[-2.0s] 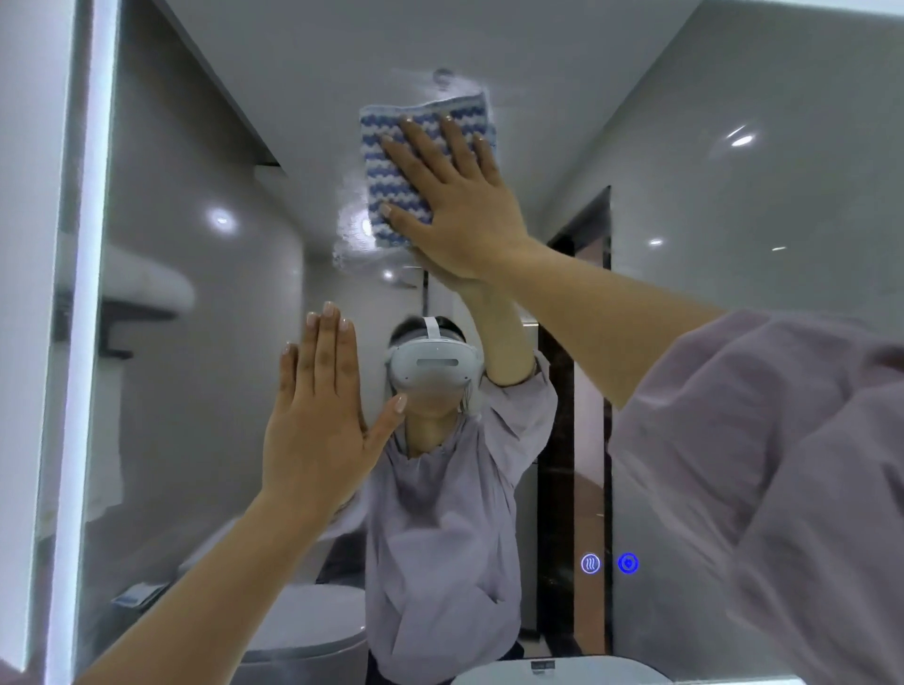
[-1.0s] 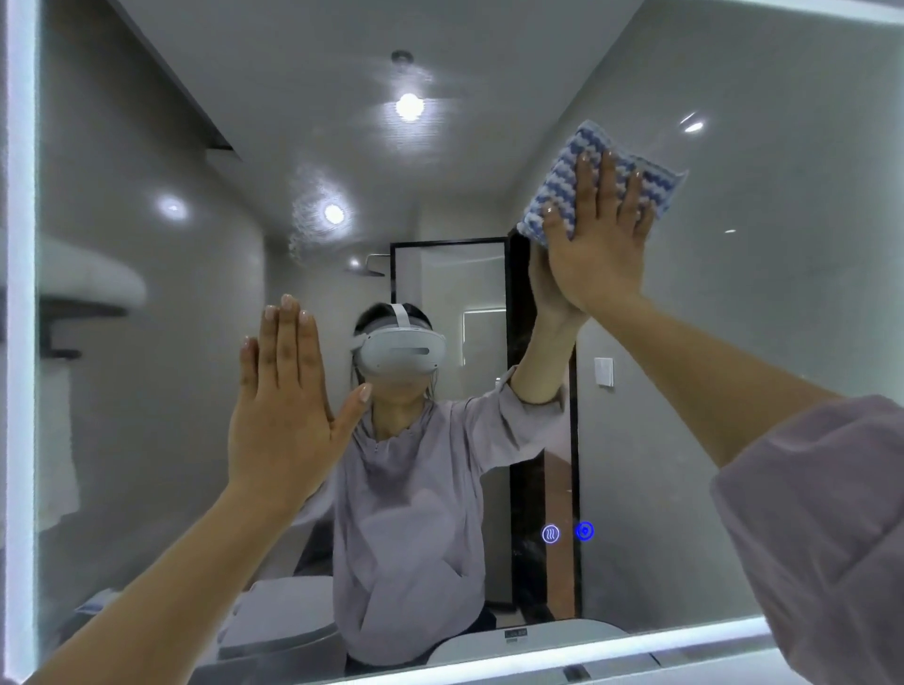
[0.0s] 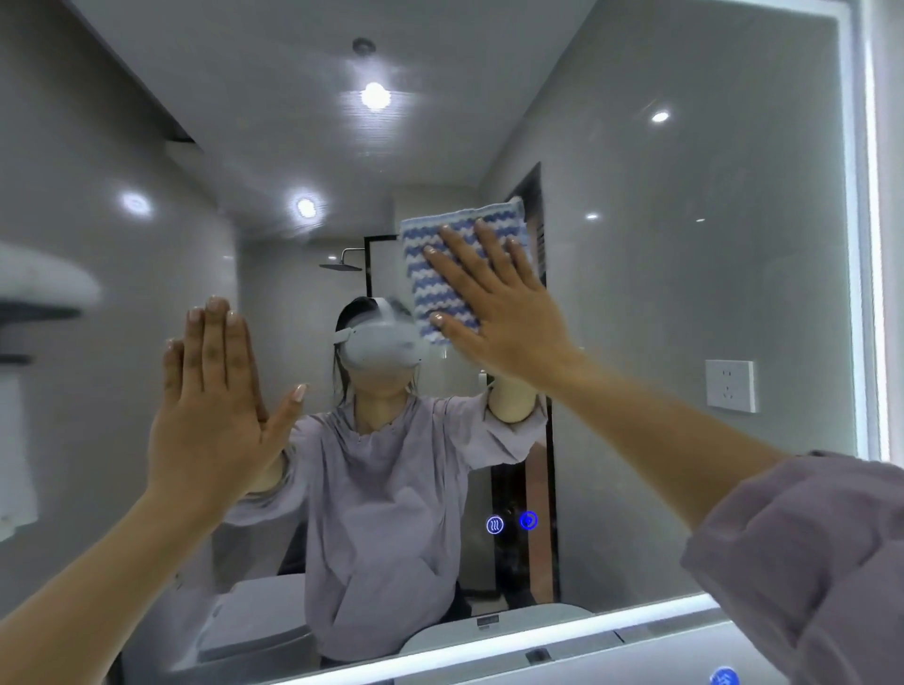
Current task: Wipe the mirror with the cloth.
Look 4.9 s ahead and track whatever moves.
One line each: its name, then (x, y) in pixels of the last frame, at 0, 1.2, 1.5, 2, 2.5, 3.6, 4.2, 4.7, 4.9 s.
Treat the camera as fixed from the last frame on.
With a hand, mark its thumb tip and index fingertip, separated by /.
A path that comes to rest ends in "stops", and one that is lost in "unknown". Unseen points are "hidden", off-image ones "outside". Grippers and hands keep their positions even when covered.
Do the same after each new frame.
blue and white zigzag cloth: (469, 271) (518, 312) (409, 382) (450, 372) (607, 350) (395, 378) (477, 350) (603, 335) (594, 340)
right hand: (437, 313)/(440, 246) (467, 339)/(504, 280) (361, 418)/(378, 345) (422, 406)/(424, 343) (574, 368)/(588, 311) (344, 410)/(359, 341) (443, 377)/(447, 319) (571, 346)/(589, 296) (556, 346)/(584, 297)

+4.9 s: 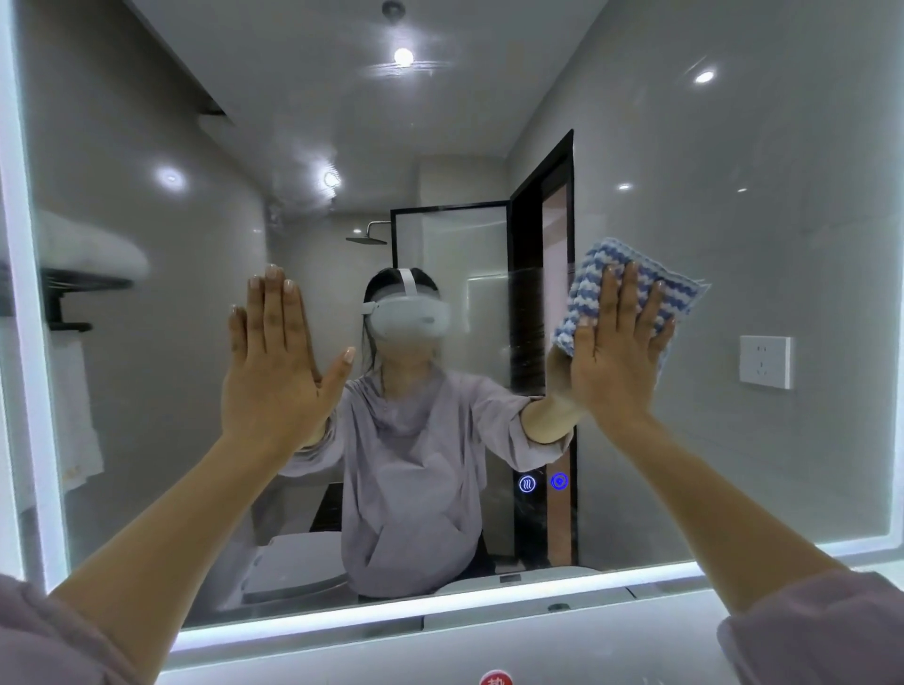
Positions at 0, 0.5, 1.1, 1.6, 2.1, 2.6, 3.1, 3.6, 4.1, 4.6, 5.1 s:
blue and white zigzag cloth: (629, 312) (449, 360) (472, 346) (627, 310) (600, 326) (483, 375) (513, 363) (647, 349) (647, 347) (646, 398) (642, 467)
left hand: (349, 351)/(284, 281) (350, 352)/(285, 282) (346, 353)/(283, 280) (347, 350)/(282, 280) (347, 350)/(283, 282) (346, 352)/(283, 280) (379, 365)/(318, 294) (495, 407)/(439, 341) (517, 417)/(466, 350) (510, 411)/(465, 351) (507, 409)/(467, 349)
right hand: (591, 318)/(620, 269) (408, 382)/(420, 322) (443, 376)/(440, 321) (596, 324)/(609, 274) (559, 334)/(586, 286) (439, 403)/(457, 344) (486, 401)/(480, 348) (617, 379)/(612, 329) (615, 380)/(612, 328) (607, 425)/(614, 372) (600, 492)/(610, 440)

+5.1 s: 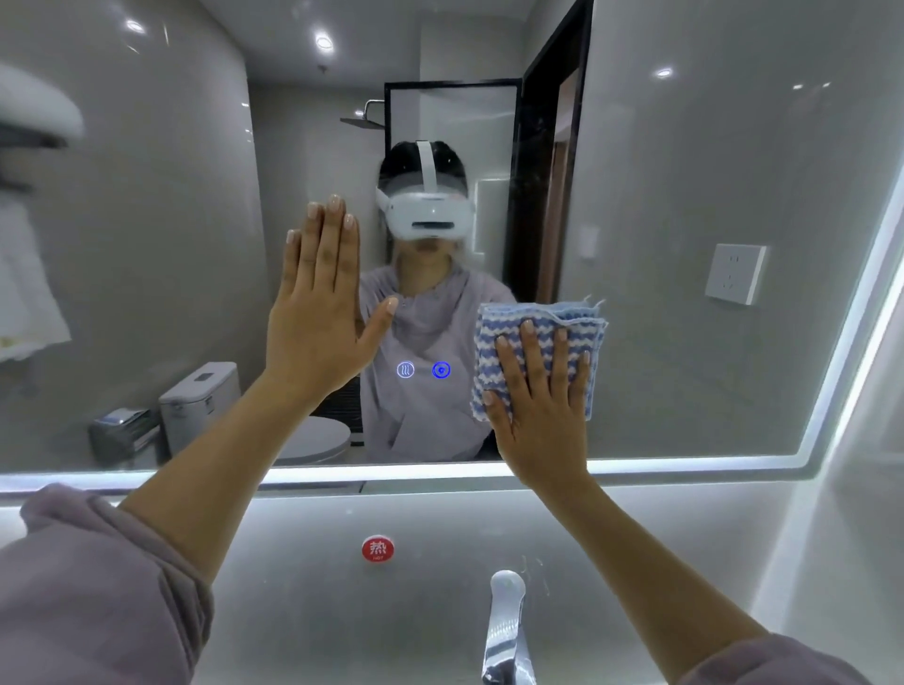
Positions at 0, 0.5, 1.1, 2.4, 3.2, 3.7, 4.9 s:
blue and white zigzag cloth: (538, 363) (528, 417) (444, 436) (563, 428) (579, 426) (472, 428) (691, 417)
right hand: (491, 385)/(509, 332) (489, 442)/(499, 391) (403, 466)/(412, 413) (524, 451)/(537, 400) (531, 446)/(552, 392) (435, 456)/(443, 402) (652, 427)/(684, 380)

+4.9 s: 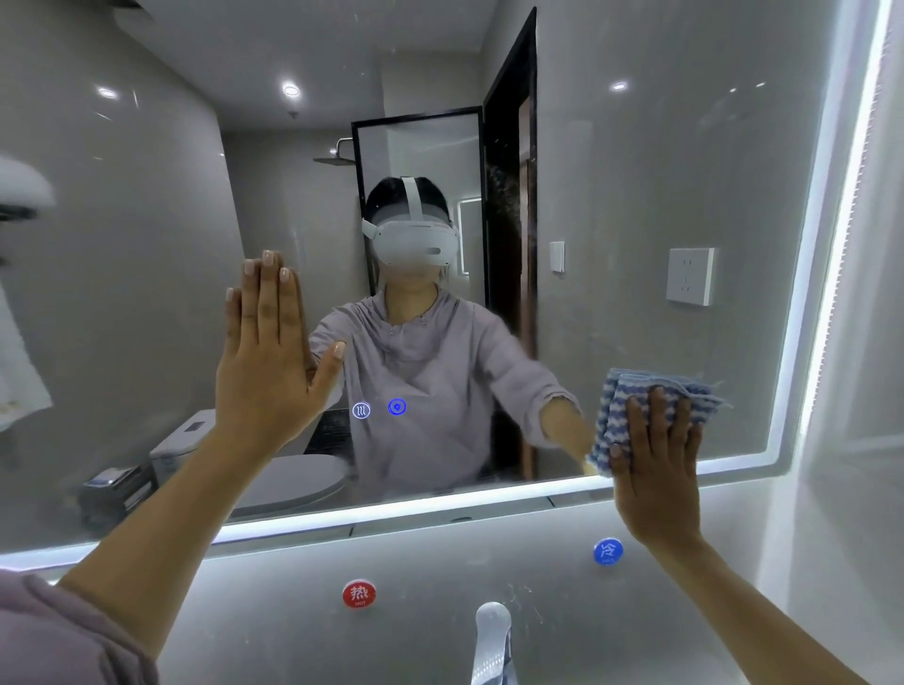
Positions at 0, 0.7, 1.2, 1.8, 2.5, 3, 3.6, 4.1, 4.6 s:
blue and white zigzag cloth: (651, 427) (507, 383) (513, 368) (625, 344) (626, 342) (625, 343) (639, 268) (637, 238) (537, 222)
left hand: (339, 333)/(278, 265) (338, 332)/(278, 265) (338, 333)/(279, 265) (398, 360)/(342, 294) (494, 350)/(434, 287) (493, 359)/(438, 295) (489, 355)/(433, 297) stops
right hand: (615, 440)/(640, 391) (469, 405)/(476, 350) (487, 398)/(483, 343) (594, 373)/(594, 320) (591, 376)/(595, 319) (589, 375)/(592, 321) (592, 285)/(611, 229) (580, 253)/(619, 190) (488, 251)/(499, 183)

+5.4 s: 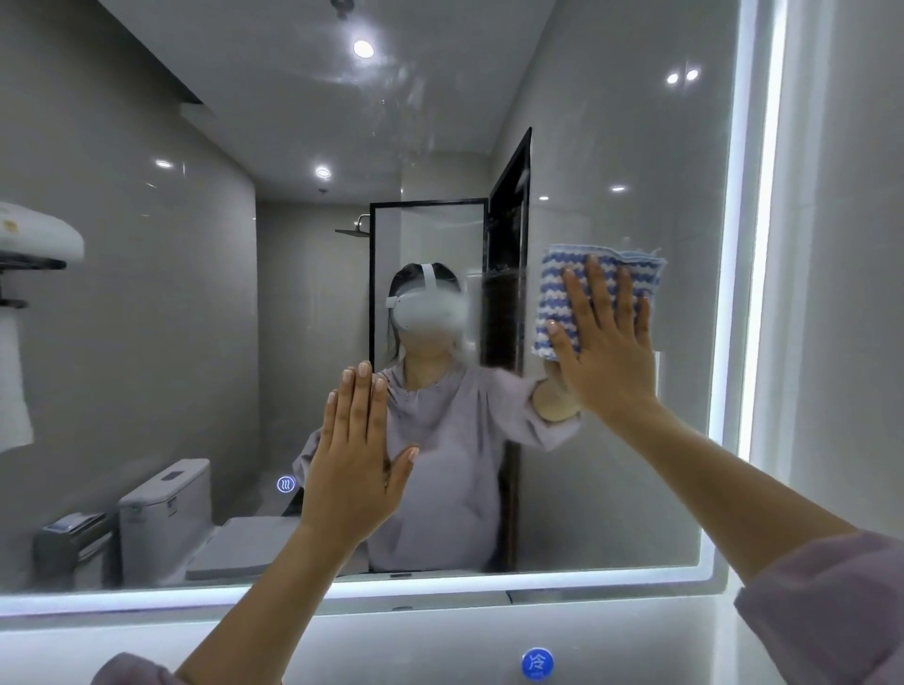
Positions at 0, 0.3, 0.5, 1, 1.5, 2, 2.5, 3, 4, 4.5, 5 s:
blue and white zigzag cloth: (597, 308) (608, 309) (576, 313) (430, 305) (455, 299) (582, 286) (531, 290) (420, 301) (592, 217) (530, 240) (414, 287)
right hand: (551, 327)/(577, 271) (563, 320)/(590, 272) (529, 324)/(560, 276) (387, 335)/(397, 275) (421, 336)/(426, 276) (540, 312)/(559, 256) (484, 311)/(507, 255) (378, 336)/(381, 276) (551, 241)/(569, 182) (485, 257)/(507, 200) (374, 324)/(377, 264)

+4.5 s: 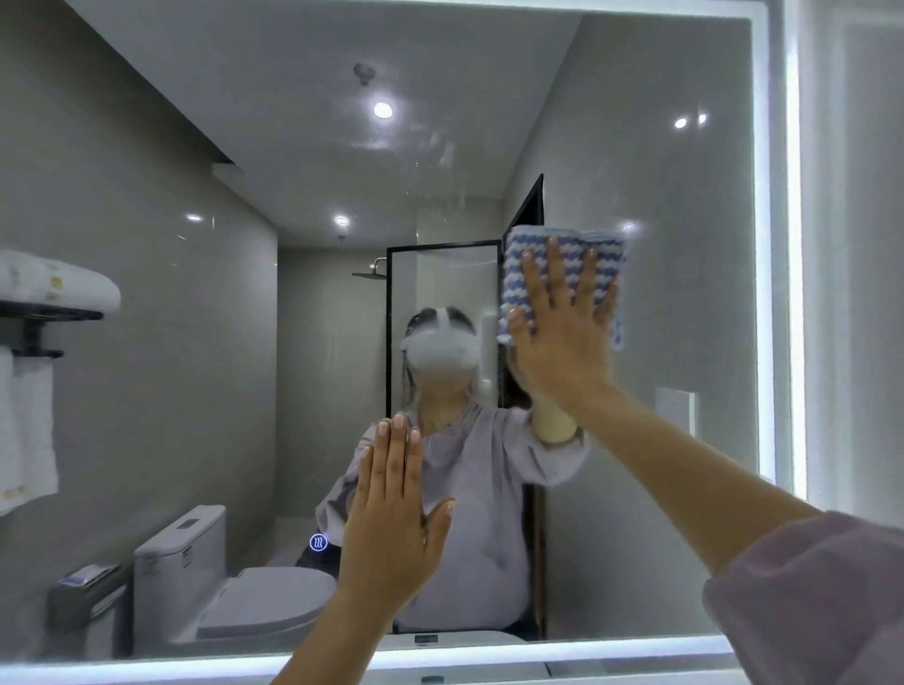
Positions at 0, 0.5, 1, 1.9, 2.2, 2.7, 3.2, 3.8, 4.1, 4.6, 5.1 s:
blue and white zigzag cloth: (562, 288) (448, 337) (483, 335) (623, 289) (623, 290) (655, 241) (513, 208) (411, 205) (458, 179) (604, 154) (534, 154)
left hand: (449, 495)/(407, 434) (449, 494)/(407, 434) (451, 497)/(407, 436) (463, 419)/(418, 357) (440, 374)/(397, 320) (432, 385)/(399, 326) stops
right hand: (518, 306)/(538, 251) (409, 375)/(412, 316) (451, 377)/(447, 321) (583, 323)/(590, 267) (585, 323)/(590, 267) (615, 260)/(624, 210) (465, 228)/(475, 166) (372, 242)/(362, 182) (427, 215)/(421, 152) (558, 169)/(579, 116) (483, 167)/(509, 111)

